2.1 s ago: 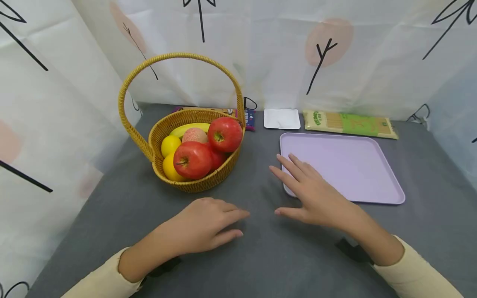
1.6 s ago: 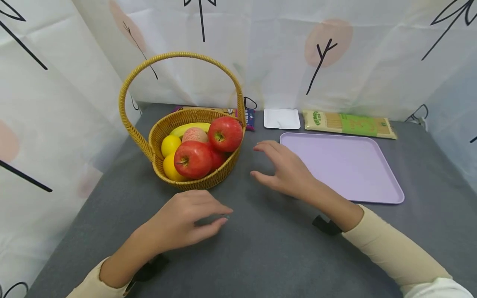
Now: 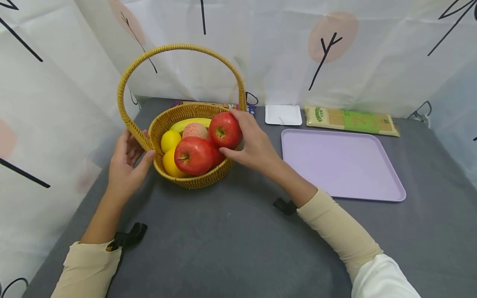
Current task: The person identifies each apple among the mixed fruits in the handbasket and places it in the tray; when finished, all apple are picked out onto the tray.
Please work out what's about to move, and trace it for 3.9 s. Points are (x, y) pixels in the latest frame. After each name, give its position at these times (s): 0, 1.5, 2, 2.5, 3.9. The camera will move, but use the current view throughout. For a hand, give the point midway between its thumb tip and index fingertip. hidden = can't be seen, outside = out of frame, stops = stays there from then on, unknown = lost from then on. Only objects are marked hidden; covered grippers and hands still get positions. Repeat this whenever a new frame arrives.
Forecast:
red apple: (226, 131) (245, 126) (258, 124) (277, 120) (296, 132)
right hand: (222, 131) (241, 124) (255, 123) (275, 119) (295, 126)

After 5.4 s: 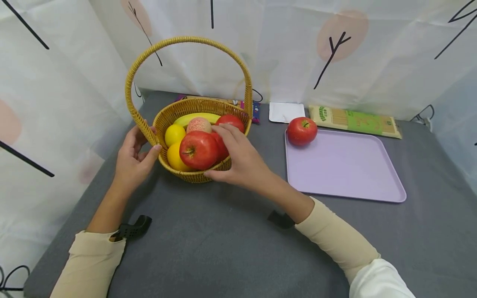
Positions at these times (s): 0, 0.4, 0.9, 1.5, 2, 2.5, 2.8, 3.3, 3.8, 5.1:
red apple: (199, 151) (197, 150) (197, 151) (200, 151) (209, 151) (226, 151) (236, 148) (267, 130) (288, 117) (335, 110)
right hand: (205, 151) (192, 153) (189, 150) (191, 151) (202, 150) (219, 151) (230, 147) (263, 126) (284, 113) (335, 101)

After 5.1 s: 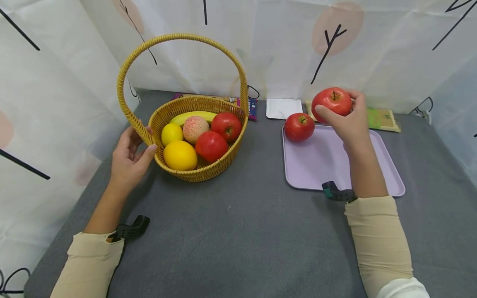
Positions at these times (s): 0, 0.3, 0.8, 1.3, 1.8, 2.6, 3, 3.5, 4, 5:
red apple: (332, 105) (335, 109) (333, 119) (330, 127) (328, 128) stops
red apple: (226, 127) (226, 127) (226, 127) (226, 127) (226, 127) (226, 127) (226, 127) (226, 127) (217, 128) (217, 117)
right hand: (332, 97) (336, 100) (335, 112) (333, 119) (331, 120) (321, 113) (277, 122) (221, 134) (217, 137) (214, 117)

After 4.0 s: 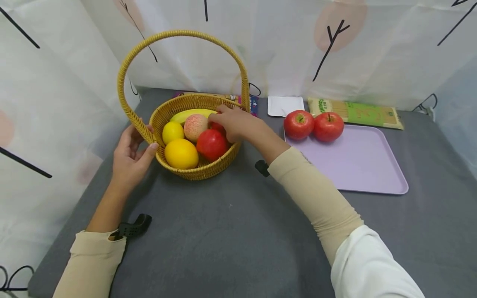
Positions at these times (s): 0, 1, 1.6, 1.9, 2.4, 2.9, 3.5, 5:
red apple: (218, 127) (219, 115) (219, 115) (217, 121) (218, 124) (216, 125) (213, 125) (218, 136)
right hand: (218, 135) (215, 115) (216, 115) (215, 122) (215, 124) (212, 127) (208, 124) (212, 135)

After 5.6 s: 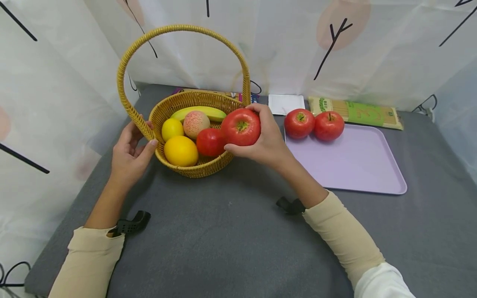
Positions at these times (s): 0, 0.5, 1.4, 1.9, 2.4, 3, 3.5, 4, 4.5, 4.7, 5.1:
red apple: (241, 127) (281, 111) (370, 102) (373, 112) (364, 127) stops
right hand: (235, 126) (278, 108) (372, 94) (375, 103) (364, 117) (362, 121) (370, 118) (368, 112) (306, 110) (277, 113) (209, 131)

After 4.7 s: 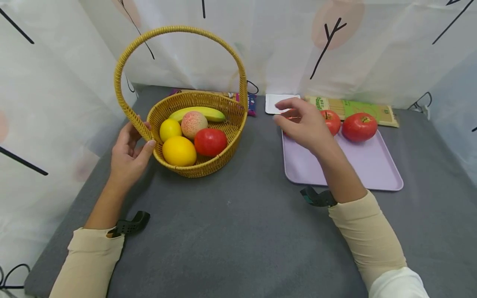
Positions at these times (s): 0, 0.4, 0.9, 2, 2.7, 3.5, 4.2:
small red apple: (210, 142) (210, 142) (204, 142) (204, 139) (203, 137) (209, 135) (228, 136)
right hand: (274, 112) (207, 131) (197, 140) (194, 136) (193, 136) (198, 133) (218, 136)

